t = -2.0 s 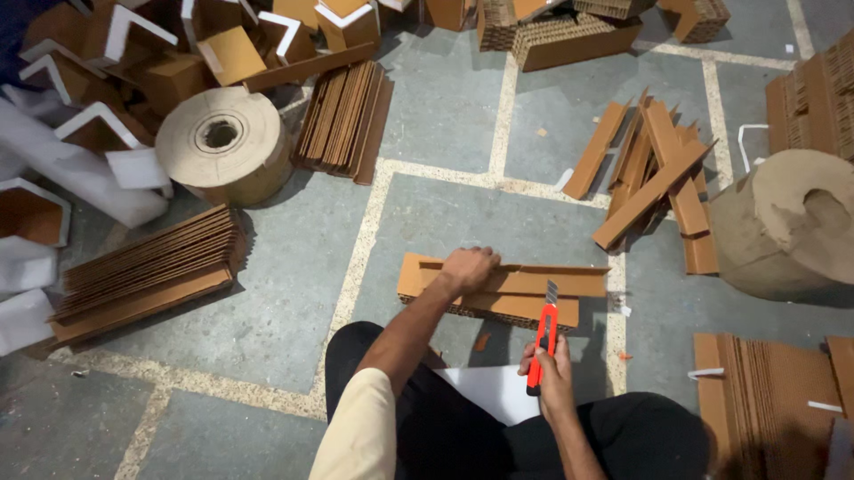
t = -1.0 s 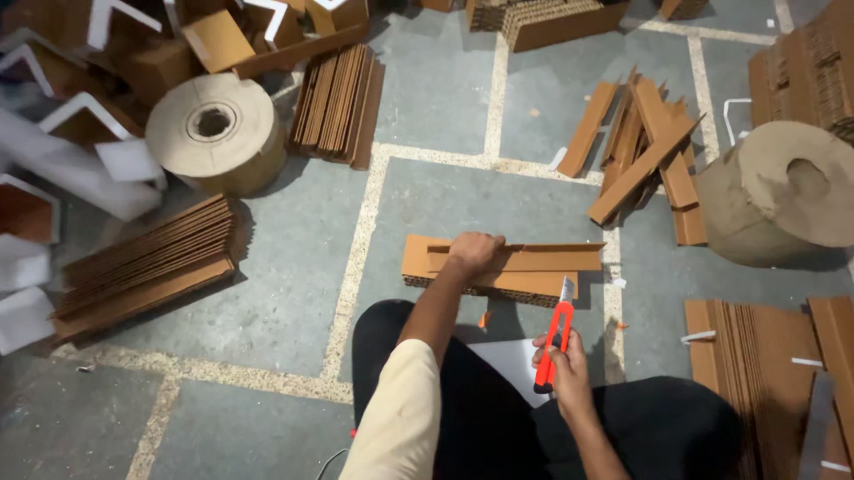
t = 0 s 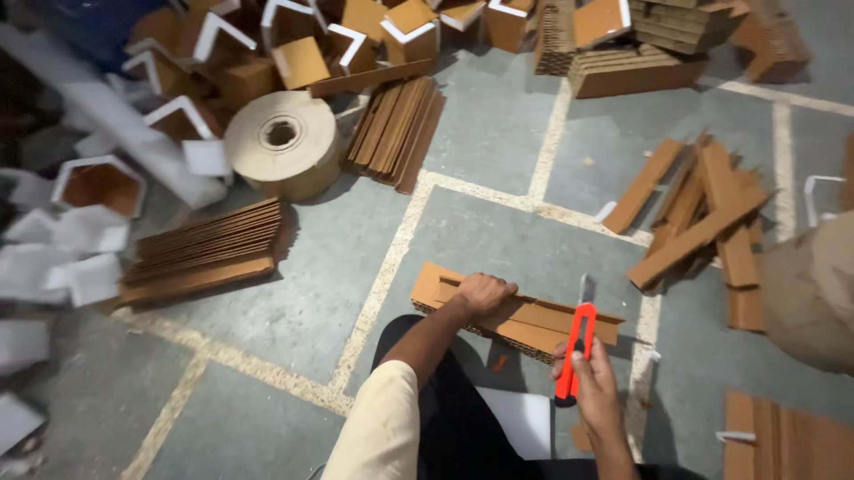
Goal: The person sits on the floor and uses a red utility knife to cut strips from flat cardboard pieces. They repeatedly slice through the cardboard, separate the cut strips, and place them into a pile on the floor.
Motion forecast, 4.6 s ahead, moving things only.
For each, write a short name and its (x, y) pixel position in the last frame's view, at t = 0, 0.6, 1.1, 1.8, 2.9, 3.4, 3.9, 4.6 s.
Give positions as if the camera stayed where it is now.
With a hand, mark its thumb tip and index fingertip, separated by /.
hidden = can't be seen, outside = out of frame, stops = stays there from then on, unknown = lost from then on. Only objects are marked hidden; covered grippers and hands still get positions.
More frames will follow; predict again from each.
red utility knife: (576, 344) (743, 405) (681, 370) (577, 358) (626, 361) (575, 340) (552, 336) (540, 333)
thick honeycomb cardboard block: (496, 324) (496, 324) (496, 324) (496, 324) (525, 322) stops
left hand: (503, 296)/(506, 293) (492, 295)/(493, 292) (492, 301)/(494, 295) (503, 299)/(500, 295) (506, 295)/(507, 291) (520, 293)/(525, 288) (521, 295)/(523, 292) (526, 294)/(531, 292)
right hand: (576, 353)/(569, 335) (723, 398)/(744, 391) (667, 375)/(678, 357) (568, 366)/(570, 345) (612, 344)/(621, 338) (558, 353)/(575, 337) (545, 355)/(550, 345) (531, 352)/(549, 335)

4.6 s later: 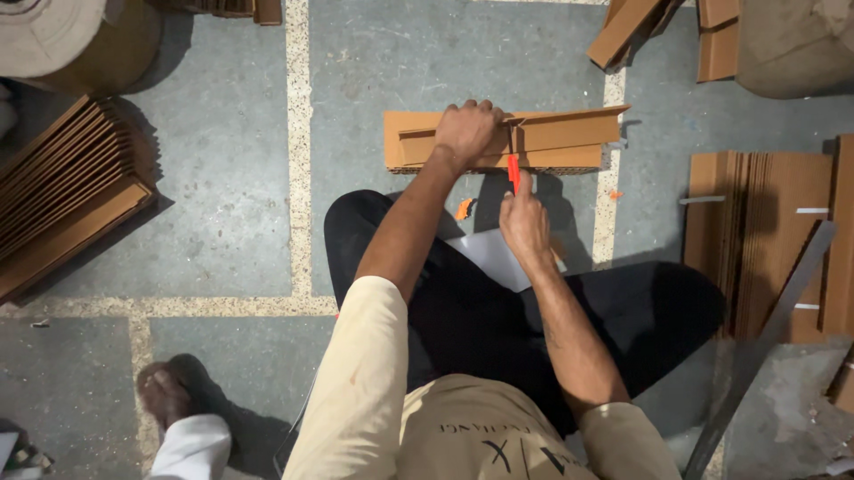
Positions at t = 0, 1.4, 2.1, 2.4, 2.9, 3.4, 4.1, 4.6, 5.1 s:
red utility knife: (514, 168) (512, 135) (544, 175) (528, 159) (533, 147) (521, 132) (512, 238) (560, 215) (560, 215)
notched cardboard angle template: (507, 135) (516, 124) (516, 137) (514, 134) (519, 127) (513, 132) (512, 137) (492, 142) (492, 157)
brown cardboard angle strip: (518, 125) (517, 103) (525, 133) (524, 125) (523, 110) (517, 108) (522, 135) (529, 135) (643, 82)
left hand: (489, 123)/(493, 119) (494, 123)/(493, 112) (495, 130)/(510, 111) (504, 123)/(507, 112) (509, 128)/(518, 109) (505, 127)/(506, 118) (501, 134)/(503, 120) (469, 169)/(482, 135) (535, 180)/(525, 136)
right hand: (507, 192)/(523, 168) (505, 160)/(522, 154) (535, 196)/(553, 177) (520, 180)/(544, 155) (522, 172)/(541, 163) (518, 148)/(533, 144) (520, 241)/(517, 225) (514, 117)/(508, 116) (603, 123)/(597, 117)

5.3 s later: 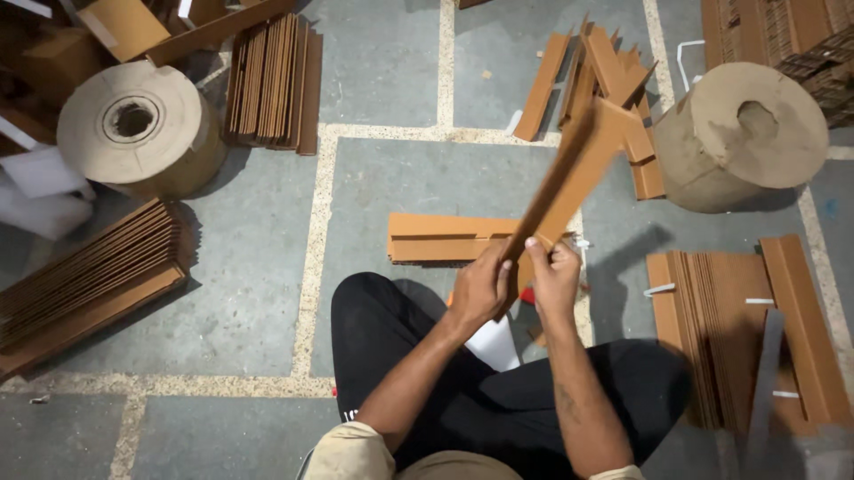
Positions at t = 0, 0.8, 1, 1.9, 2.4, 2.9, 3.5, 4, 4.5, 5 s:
notched cardboard angle template: (460, 245) (460, 245) (460, 245) (460, 245) (460, 245) (460, 245) (472, 240) (487, 289) (484, 227) (476, 231)
brown cardboard angle strip: (550, 213) (499, 268) (486, 275) (519, 243) (620, 140) stops
brown cardboard angle strip: hidden hidden hidden hidden hidden hidden (698, 285) (478, 228) (484, 236) (473, 240)
left hand: (511, 264)/(508, 241) (483, 292)/(495, 290) (485, 293)/(497, 295) (505, 305)/(502, 267) (433, 283)/(429, 254) (423, 273)/(417, 247) (445, 240)/(446, 219) (465, 275)/(470, 269) (446, 215)/(453, 205) (391, 215)/(387, 210)
right hand: (531, 239)/(528, 238) (509, 286)/(509, 298) (505, 284)/(504, 295) (525, 323)/(526, 308) (673, 281)/(680, 269) (664, 341)/(696, 334) (706, 332)/(717, 324) (509, 224)/(500, 211) (536, 234)/(543, 209) (543, 232)/(558, 229)

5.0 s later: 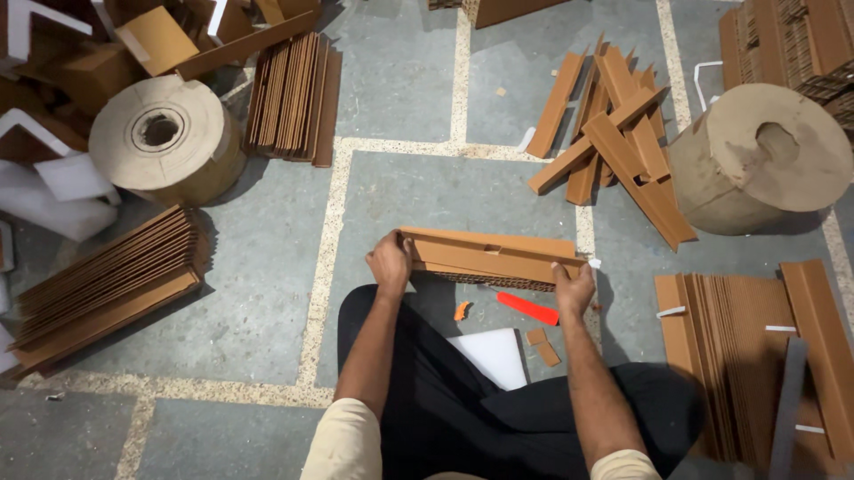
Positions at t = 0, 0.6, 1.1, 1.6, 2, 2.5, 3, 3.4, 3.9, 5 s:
red utility knife: (527, 308) (527, 308) (527, 308) (527, 308) (520, 301) (512, 317) (507, 277) (532, 238) (477, 189) (428, 200)
notched cardboard angle template: (488, 259) (489, 259) (488, 259) (487, 252) (491, 254) (498, 259) (497, 256) (490, 258) (486, 271) (484, 281)
brown cardboard angle strip: (486, 268) (487, 269) (486, 269) (486, 262) (493, 268) (505, 253) (504, 252) (497, 255) (499, 277) (500, 292)
thick honeycomb cardboard block: (483, 272) (483, 272) (483, 272) (483, 272) (483, 272) (483, 272) (483, 272) (474, 264) (461, 273) (459, 277)
left hand: (406, 240)/(401, 235) (408, 237)/(404, 235) (406, 240)/(401, 238) (397, 233)/(381, 220) (428, 245)/(425, 219) (476, 249)/(484, 242) (488, 253)/(480, 246) (479, 249)/(474, 243) (482, 268)/(487, 263) (483, 275)/(480, 271)
right hand: (556, 263)/(572, 261) (564, 264)/(576, 263) (563, 265)/(572, 263) (562, 267)/(568, 264) (519, 318)/(523, 301) (524, 331)/(522, 306) (505, 299)/(517, 279) (534, 264)/(540, 242) (491, 207)/(497, 200) (447, 220)/(445, 212)

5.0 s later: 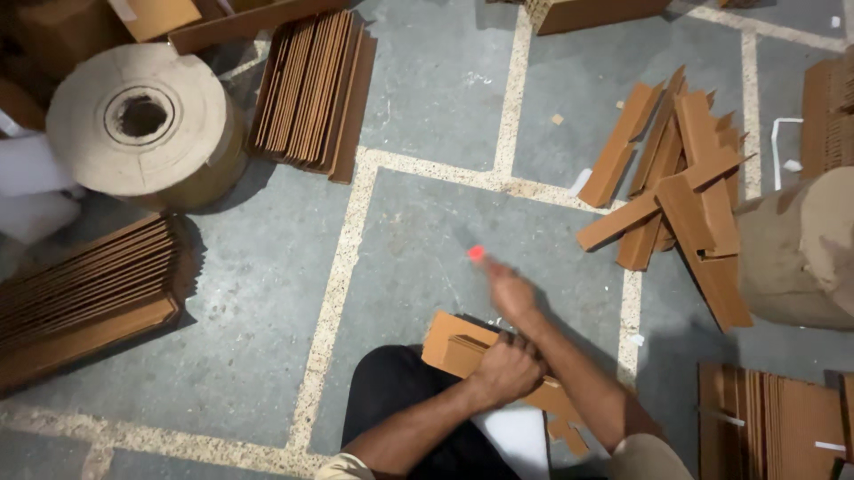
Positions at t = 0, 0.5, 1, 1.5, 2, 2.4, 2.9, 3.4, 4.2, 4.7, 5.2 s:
red utility knife: (478, 255) (554, 231) (584, 237) (538, 252) (491, 286) (527, 260) (577, 246) (575, 251) (644, 428) (650, 477) outside
notched cardboard angle template: (540, 379) (545, 376) (547, 371) (550, 375) (549, 375) (548, 384) (549, 394) (547, 386) (568, 391) (566, 386) (567, 375)
brown cardboard angle strip: (546, 373) (550, 370) (553, 366) (556, 371) (555, 369) (552, 378) (549, 386) (549, 379) (561, 364) (554, 354) (557, 347)
thick honeycomb cardboard block: (512, 373) (515, 373) (515, 369) (517, 373) (517, 372) (518, 377) (525, 382) (522, 377) (549, 389) (553, 384) (547, 372)
left hand: (540, 372)/(536, 363) (541, 375)/(541, 366) (541, 374)/(541, 368) (544, 374)/(540, 369) (542, 372)/(542, 366) (541, 377)/(540, 366) (542, 382)/(543, 366) (544, 382)/(544, 369) (565, 378)/(562, 367) (547, 385)/(553, 359) (545, 357)/(554, 345)
right hand: (492, 273)/(489, 259) (555, 253)/(560, 236) (576, 245)/(575, 239) (543, 254)/(535, 243) (510, 299)/(499, 282) (536, 285)/(538, 275) (573, 266)/(577, 254) (571, 268)/(569, 256) (626, 395)/(615, 374) (627, 439)/(624, 416) (645, 437)/(628, 429)

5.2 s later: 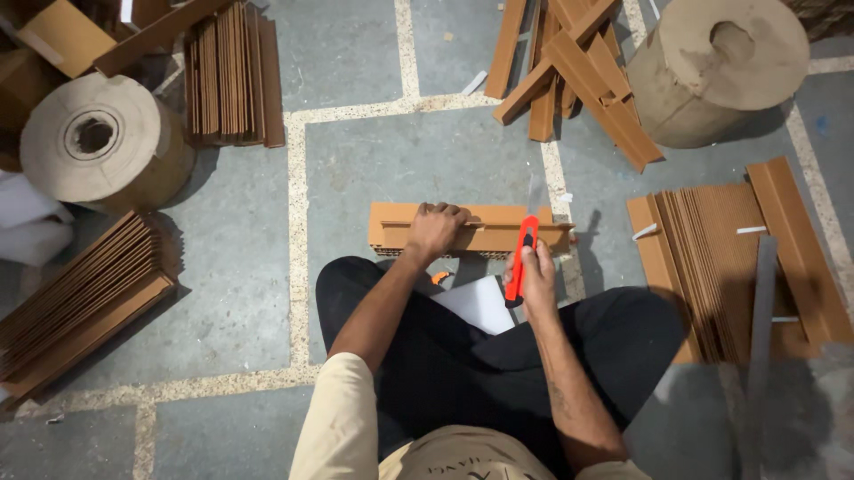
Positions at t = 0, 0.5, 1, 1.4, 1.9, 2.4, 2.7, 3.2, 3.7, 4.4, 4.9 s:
red utility knife: (523, 256) (517, 258) (496, 248) (473, 217) (462, 213) (462, 205) (467, 198) (478, 220) (473, 209) (468, 196) (474, 266)
notched cardboard angle template: (474, 232) (454, 204) (459, 199) (457, 195) (458, 196) (457, 192) (465, 195) (462, 195) (461, 194) stops
brown cardboard angle strip: (478, 225) (458, 196) (462, 190) (459, 185) (463, 186) (461, 183) (469, 185) (466, 185) (463, 184) (465, 184) (458, 186)
thick honeycomb cardboard block: (462, 239) (445, 211) (439, 209) stops
left hand: (455, 226)/(461, 215) (433, 198)/(441, 190) (439, 189)/(440, 184) (438, 190)/(439, 185) (448, 192)/(442, 184) (449, 197)/(444, 184) (449, 191)/(451, 178) (446, 189)/(452, 179) (451, 194)/(450, 183) (455, 196)/(456, 185) (439, 189)/(444, 169)
right hand: (529, 246)/(519, 248) (519, 248)/(507, 249) (493, 257)/(488, 249) (473, 239)/(479, 223) (458, 234)/(468, 218) (458, 224)/(472, 218) (461, 210)/(475, 205) (475, 238)/(486, 233) (469, 227)/(481, 224) (465, 206)/(476, 204) (477, 275)/(478, 261)

